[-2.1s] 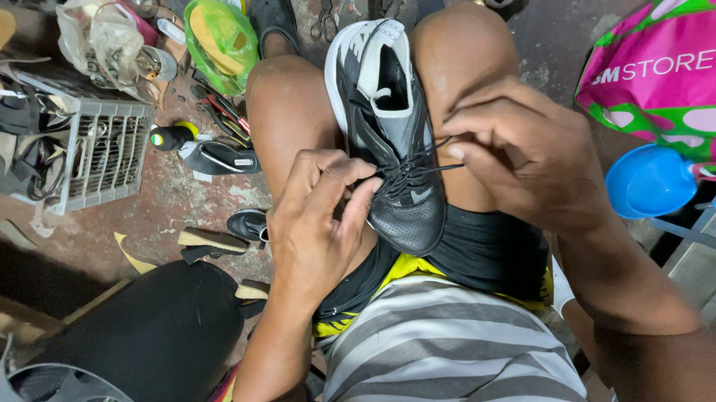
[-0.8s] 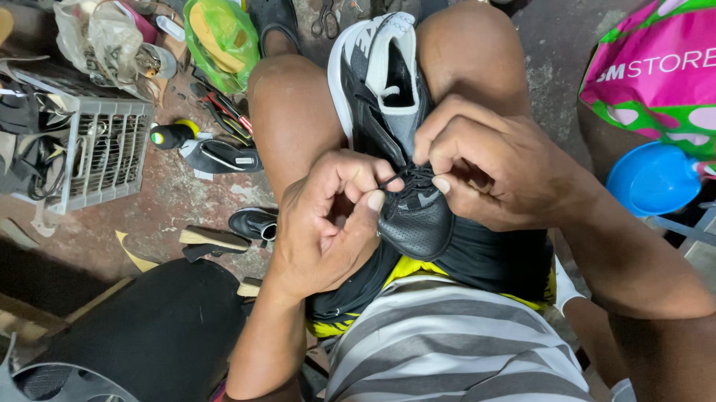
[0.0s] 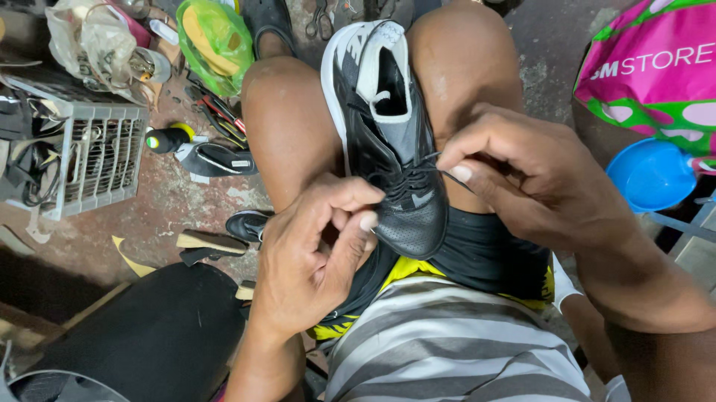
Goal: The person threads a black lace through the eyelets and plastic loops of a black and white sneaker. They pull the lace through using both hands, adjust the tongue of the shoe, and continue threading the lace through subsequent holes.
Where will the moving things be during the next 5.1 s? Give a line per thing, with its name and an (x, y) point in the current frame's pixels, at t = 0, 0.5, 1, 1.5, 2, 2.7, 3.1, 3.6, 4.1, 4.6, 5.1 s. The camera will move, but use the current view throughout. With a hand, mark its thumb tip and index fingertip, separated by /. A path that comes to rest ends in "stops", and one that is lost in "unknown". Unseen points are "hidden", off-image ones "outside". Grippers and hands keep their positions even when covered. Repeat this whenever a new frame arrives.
black shoelace: (405, 180) (417, 176) (410, 180) (405, 172) (402, 173) (406, 174) (410, 174) (401, 175) (389, 185) (391, 187) (376, 192)
left hand: (366, 206)/(366, 187) (385, 184)/(366, 154) (371, 178)/(366, 168) (177, 224)/(176, 222) (232, 164)/(219, 139) (347, 150)/(351, 135) (360, 143)/(363, 127) (367, 135)/(369, 120) (364, 151)/(336, 162) (356, 168)/(362, 173) (354, 171)/(362, 174)
right hand: (463, 164)/(454, 160) (447, 159)/(448, 136) (449, 161)/(457, 148) (620, 81)/(630, 81) (677, 51)/(654, 81) (640, 98)/(663, 48) (660, 69)/(658, 68) (463, 143)/(458, 139) (424, 181)/(419, 176) (417, 173)/(413, 164) (394, 188)/(379, 169)

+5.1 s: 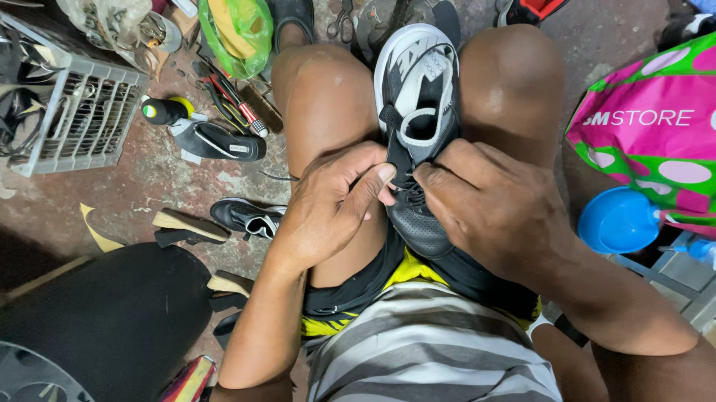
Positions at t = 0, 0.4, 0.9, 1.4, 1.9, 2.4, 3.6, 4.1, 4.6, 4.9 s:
black and white sneaker: (418, 141) (417, 140) (421, 143) (427, 148) (430, 144) (433, 147) (432, 145) (439, 152) (421, 136) (426, 131)
black shoelace: (409, 192) (407, 194) (416, 191) (423, 192) (423, 186) (427, 190) (432, 188) (444, 186) (424, 188) (442, 176)
left hand: (391, 169)/(395, 174) (393, 172)/(393, 176) (401, 185)/(404, 179) (396, 186)/(390, 180) (281, 191)/(275, 182) (381, 215)/(374, 208) (281, 261)/(276, 247) (373, 179)/(378, 163) (400, 176)/(401, 163) (433, 178)/(436, 163)
right hand: (428, 191)/(421, 170) (421, 187)/(421, 180) (426, 179)/(426, 175) (444, 179)/(433, 166) (480, 160)/(448, 149) (489, 148)/(478, 134) (479, 157)/(486, 129) (496, 150)/(511, 115) (486, 138)/(490, 98) (492, 135)/(504, 96)

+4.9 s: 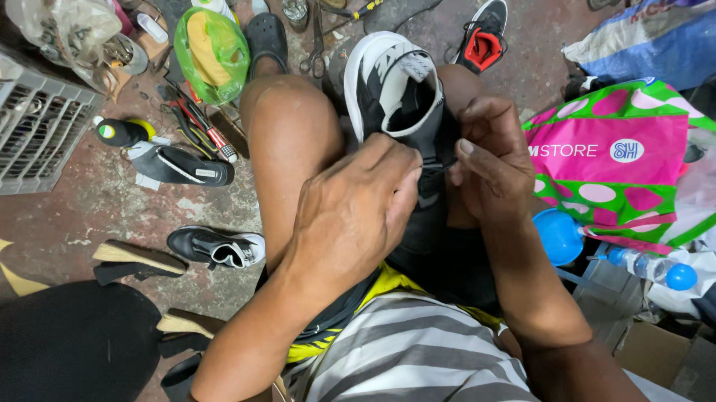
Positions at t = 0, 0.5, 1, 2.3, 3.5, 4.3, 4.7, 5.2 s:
black and white sneaker: (407, 141) (398, 140) (397, 135) (409, 142) (411, 137) (413, 159) (408, 153) (413, 149)
black shoelace: (428, 176) (424, 172) (419, 174) (418, 178) (416, 177) (428, 191) (431, 173) (425, 161)
left hand: (420, 179)/(423, 165) (412, 165)/(405, 161) (416, 165)/(410, 160) (404, 169)/(406, 153) (386, 184)/(375, 169) (356, 235)/(356, 233) (345, 202)/(355, 207) (310, 143)/(333, 145)
right hand: (460, 147)/(469, 114) (437, 155)/(442, 126) (432, 159)/(430, 130) (440, 166)/(447, 159) (584, 126)/(567, 147) (563, 94)/(551, 125) (598, 73)/(582, 112) (683, 51)/(635, 101)

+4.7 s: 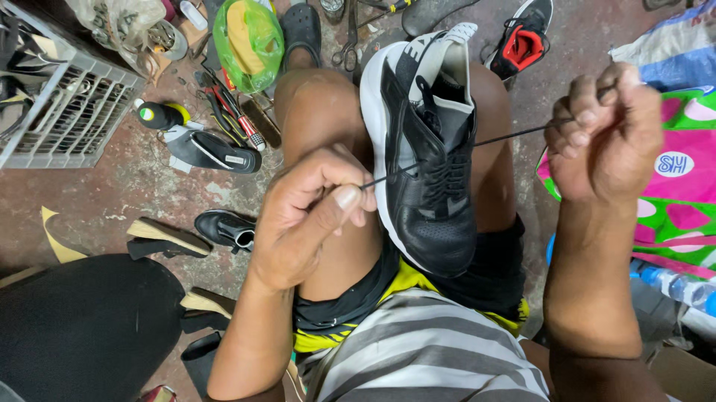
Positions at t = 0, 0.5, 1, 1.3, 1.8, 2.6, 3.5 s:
black and white sneaker: (423, 152) (428, 147) (424, 153) (423, 158) (423, 157) (424, 152) (440, 146)
black shoelace: (444, 173) (439, 160) (429, 176) (425, 180) (425, 182) (413, 158) (451, 202)
left hand: (354, 194)/(364, 200) (325, 132)/(347, 136) (353, 140)/(354, 120) (341, 138)/(339, 111) (333, 136)/(329, 113) (287, 102)/(282, 82) (380, 170)/(381, 149)
right hand: (628, 83)/(608, 123) outside/(665, 113) (628, 132)/(663, 79) (624, 126)/(645, 95) (623, 128)/(640, 106) (638, 97)/(613, 86) (619, 139)/(615, 131)

